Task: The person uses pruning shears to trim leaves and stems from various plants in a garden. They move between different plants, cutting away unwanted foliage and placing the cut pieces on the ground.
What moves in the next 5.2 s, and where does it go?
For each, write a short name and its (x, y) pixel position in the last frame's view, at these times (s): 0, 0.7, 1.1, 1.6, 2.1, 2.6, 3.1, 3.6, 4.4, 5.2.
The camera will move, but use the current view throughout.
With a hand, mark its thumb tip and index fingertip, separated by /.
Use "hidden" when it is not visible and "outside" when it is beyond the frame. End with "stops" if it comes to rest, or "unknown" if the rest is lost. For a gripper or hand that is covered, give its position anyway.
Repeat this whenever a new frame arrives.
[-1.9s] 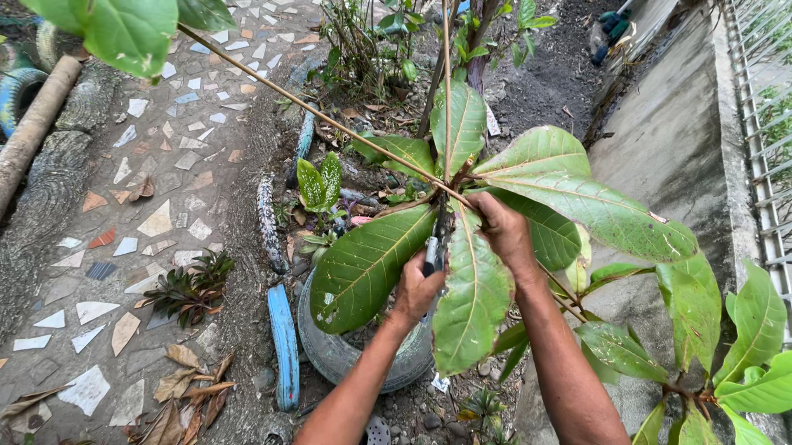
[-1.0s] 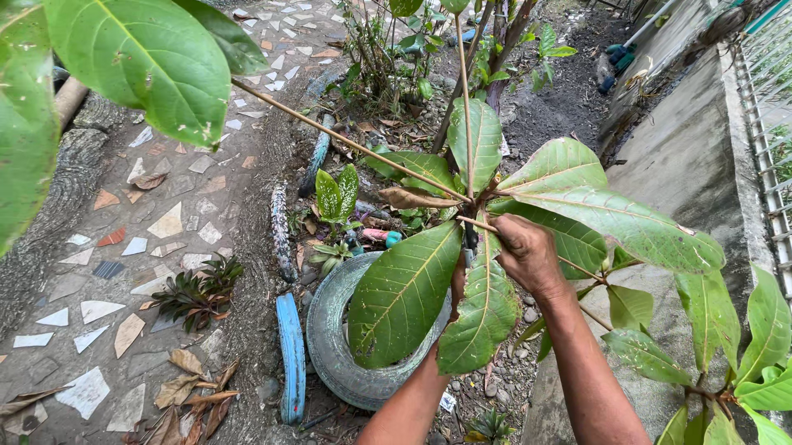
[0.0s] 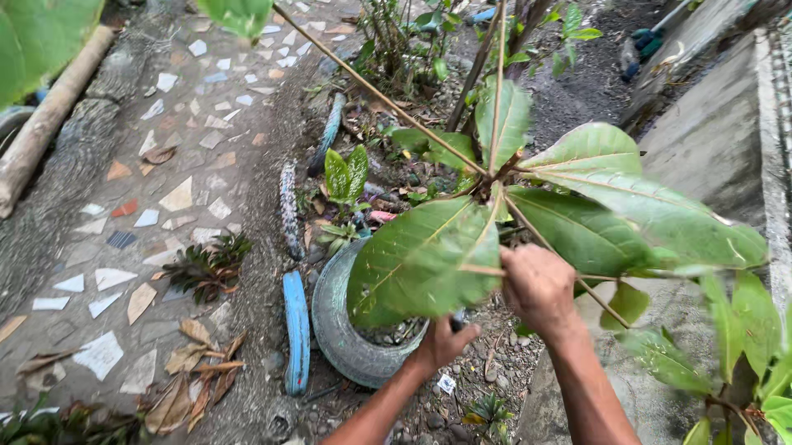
pruning shears: (459, 320) (287, 364) (286, 386) (220, 404) (197, 420) (212, 310) (252, 196) (183, 212) (107, 172) (72, 184)
thin leafy tree branch: (600, 278) (624, 288) (676, 350) (253, 323) (185, 305) stops
left hand: (479, 328)/(474, 294) (297, 381)/(284, 377) (299, 403)/(287, 402) (240, 407)/(243, 417) (210, 412)/(216, 412) (230, 320)/(222, 329) (249, 214)/(249, 213) (176, 223)/(173, 226) (119, 170)/(119, 181) (83, 178)/(88, 187)
right hand: (505, 263)/(498, 250) (470, 307)/(457, 304) (446, 375)/(441, 368) (210, 336)/(184, 321) (321, 343)/(319, 317) (286, 285)/(295, 264) (303, 203)/(300, 206) (243, 182)/(247, 188) (122, 155)/(126, 162) (100, 179)/(103, 186)

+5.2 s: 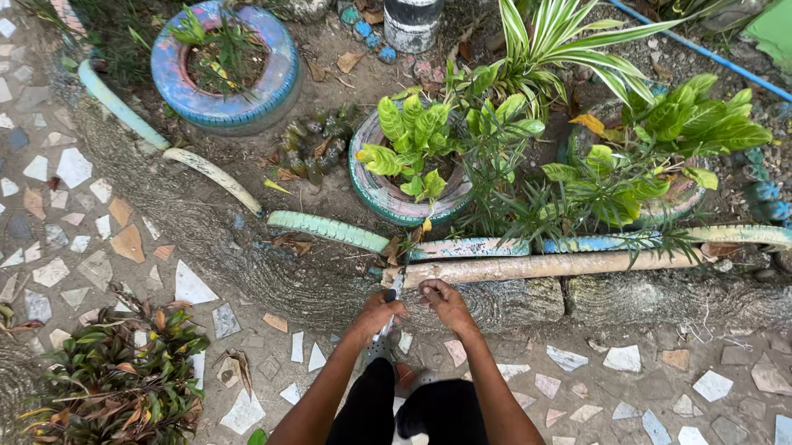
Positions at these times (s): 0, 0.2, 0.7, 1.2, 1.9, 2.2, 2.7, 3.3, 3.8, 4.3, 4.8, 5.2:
pruning shears: (396, 289) (396, 275) (413, 251) (423, 231) (400, 192) (395, 196) (367, 214) (364, 230) (342, 224) (313, 234) (339, 196) (341, 202)
broad ribbed brown dry leaf: (392, 248) (392, 248) (392, 248) (392, 248) (392, 248) (392, 248) (392, 248) (392, 248) (364, 203) (300, 198) stops
curled brown dry leaf: hidden hidden hidden (385, 250) (385, 250) (385, 250) (385, 250) (385, 250) (385, 250) (385, 250) (393, 249) (378, 215)
left hand: (405, 308)/(401, 306) (404, 292)/(400, 293) (419, 261)/(421, 264) (423, 246)/(417, 243) (408, 189)/(408, 191) (399, 203)/(402, 204) (373, 225)/(377, 219) (369, 237)/(372, 234) (353, 231)/(349, 231) (325, 239)/(324, 239) (343, 217)/(326, 199) (342, 218)/(328, 203)
right hand: (424, 290)/(420, 288) (422, 285)/(417, 283) (431, 247)/(426, 247) (443, 221)/(444, 214) (430, 211)/(435, 206) (435, 205)/(440, 200) (425, 202)/(424, 202) (407, 227)/(407, 219) (376, 200)/(367, 191) (336, 194)/(324, 179) (406, 248)/(395, 231) (389, 216)/(394, 212)

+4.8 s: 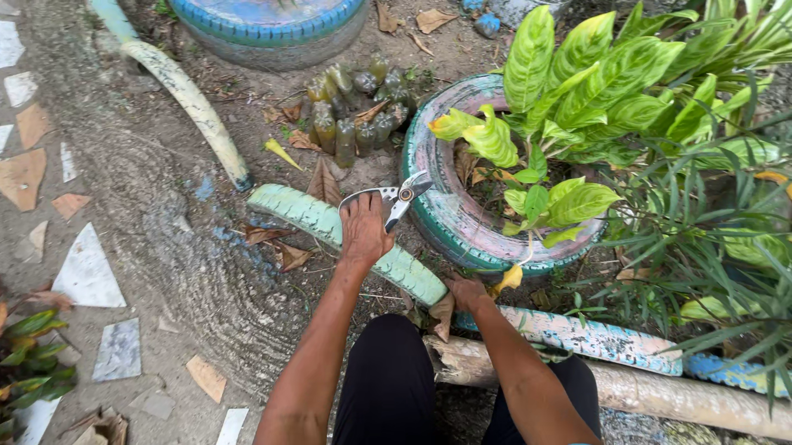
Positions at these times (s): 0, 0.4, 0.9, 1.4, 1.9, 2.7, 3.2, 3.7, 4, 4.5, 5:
pruning shears: (398, 198) (395, 209) (402, 214) (398, 200) (402, 197) (396, 193) (379, 188) (376, 186) (379, 191) (412, 213) (502, 249)
curled brown dry leaf: (442, 313) (440, 251) (319, 152) stops
stem with light green leaves: (563, 208) (563, 208) (563, 208) (563, 208) (563, 208) (563, 208) (563, 208) (563, 208) (563, 208) (563, 208) (603, 251)
left hand: (392, 235)/(375, 195) (387, 237)/(373, 204) (390, 243)/(378, 208) (397, 232)/(373, 200) (400, 231)/(377, 198) (397, 226)/(371, 196) (381, 220)/(356, 193) (380, 217)/(355, 190) (384, 221)/(359, 192) (407, 241)/(391, 206) (505, 266)/(488, 260)
right hand: (459, 315)/(446, 284) (458, 258)/(466, 254) (444, 211)/(445, 192) (479, 197)/(484, 178) (496, 218)/(496, 214) (502, 224)/(516, 237) (474, 230)/(477, 236) (465, 252)/(463, 235) (518, 204)/(528, 200) (550, 192)/(542, 190) (522, 225)/(531, 223)

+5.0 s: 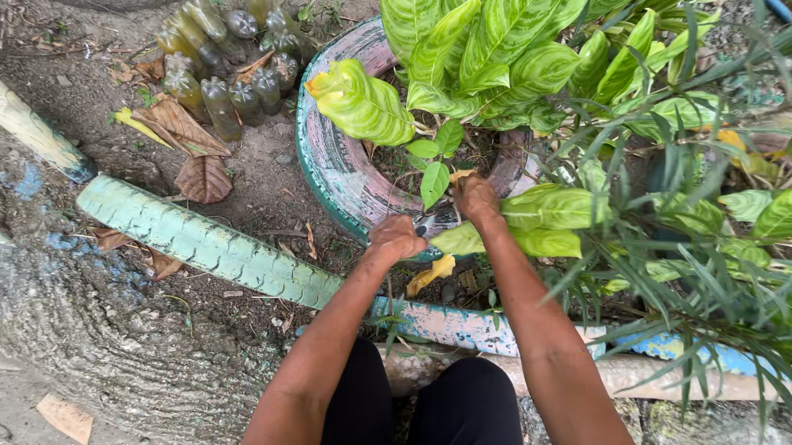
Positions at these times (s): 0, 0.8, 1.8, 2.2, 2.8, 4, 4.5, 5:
pruning shears: (423, 224) (402, 239) (381, 197) (373, 182) (391, 206) (238, 170) (372, 177) (377, 177)
stem with light green leaves: (526, 222) (517, 221) (520, 210) (518, 219) (472, 235) (236, 164) stops
left hand: (426, 244)/(409, 237) (420, 232)/(412, 237) (410, 221)/(402, 194) (408, 197)/(406, 177) (391, 228)/(377, 216) (266, 199)/(234, 173) (364, 210)/(348, 171) (371, 210)/(350, 172)
right hand: (450, 191)/(460, 187) (456, 182)/(457, 176) (462, 194)/(459, 192) (461, 200)/(458, 191) (481, 193)/(470, 189) (408, 204)/(412, 207) (445, 196)/(443, 186) (412, 187)/(412, 176)

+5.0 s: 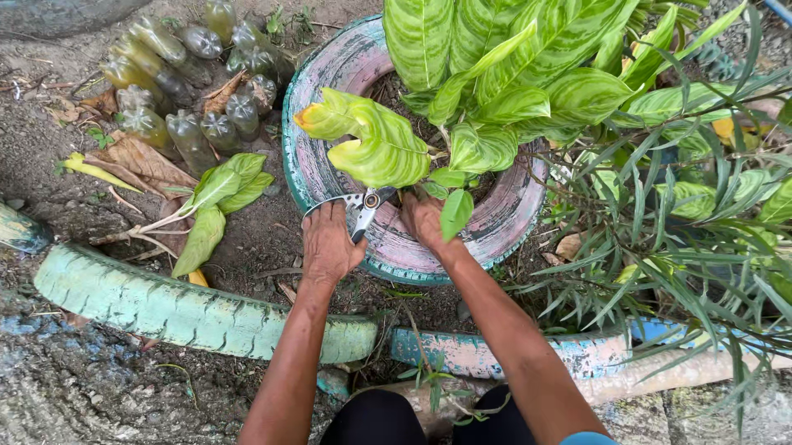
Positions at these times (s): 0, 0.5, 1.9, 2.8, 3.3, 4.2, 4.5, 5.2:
pruning shears: (368, 205) (348, 199) (279, 200) (326, 267) (386, 241) (393, 244) (390, 231) (364, 263)
small green seedling: (452, 194) (452, 194) (452, 194) (452, 194) (422, 213) (435, 240) (417, 239) (404, 242)
left hand: (365, 242)/(338, 202) (358, 225)/(322, 196) (305, 206)/(263, 188) (350, 303)/(341, 282) (407, 265)/(400, 250) (393, 261)/(378, 246) (386, 253)/(372, 243) (369, 271)/(365, 275)
right hand: (404, 208)/(403, 197) (417, 221)/(421, 219) (327, 209)/(333, 197) (383, 235)/(389, 246) (388, 211)/(379, 217) (417, 234)/(408, 234) (396, 254)/(392, 255) (410, 212)/(420, 189)

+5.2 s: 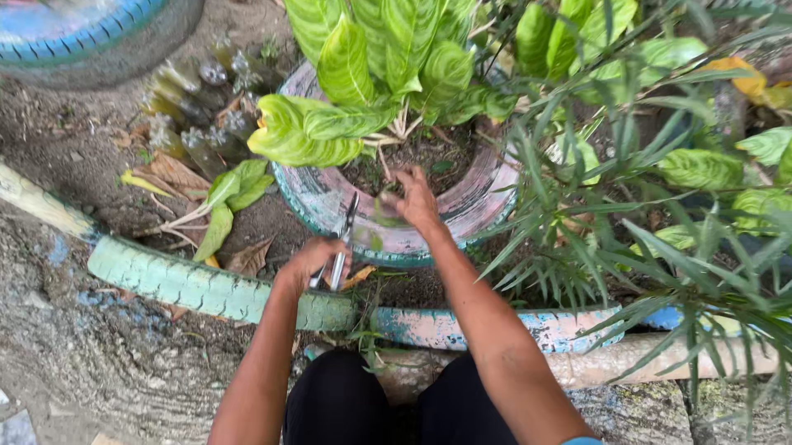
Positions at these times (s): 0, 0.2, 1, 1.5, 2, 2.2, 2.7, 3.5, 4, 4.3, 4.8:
pruning shears: (343, 242) (345, 227) (413, 215) (378, 212) (197, 190) (141, 213) (213, 216) (211, 211) (206, 217) (205, 216) (202, 224)
small green seedling: (377, 220) (354, 174) (439, 138) (467, 135) (288, 188) (264, 215) hidden hidden hidden hidden hidden
thin dry twig: (385, 167) (410, 155) (429, 170) (436, 186) (272, 232) (271, 259) stops
left hand: (346, 249)/(347, 254) (347, 231)/(355, 239) (408, 200)/(417, 208) (388, 207)/(392, 214) (229, 216)/(210, 209) (184, 226)/(145, 217) (228, 246)/(191, 220) (225, 242)/(192, 218) (223, 249)/(190, 224) (225, 249)/(190, 224) (219, 254)/(189, 227)
right hand: (384, 192)/(392, 169) (399, 180)/(401, 176) (443, 168)/(436, 172) (461, 178)/(450, 183) (284, 185)/(268, 182) (284, 255)/(305, 244) (400, 177)/(402, 161) (405, 181)/(405, 159) (459, 169)/(457, 166) (439, 145)/(455, 128) (397, 159)/(407, 136)

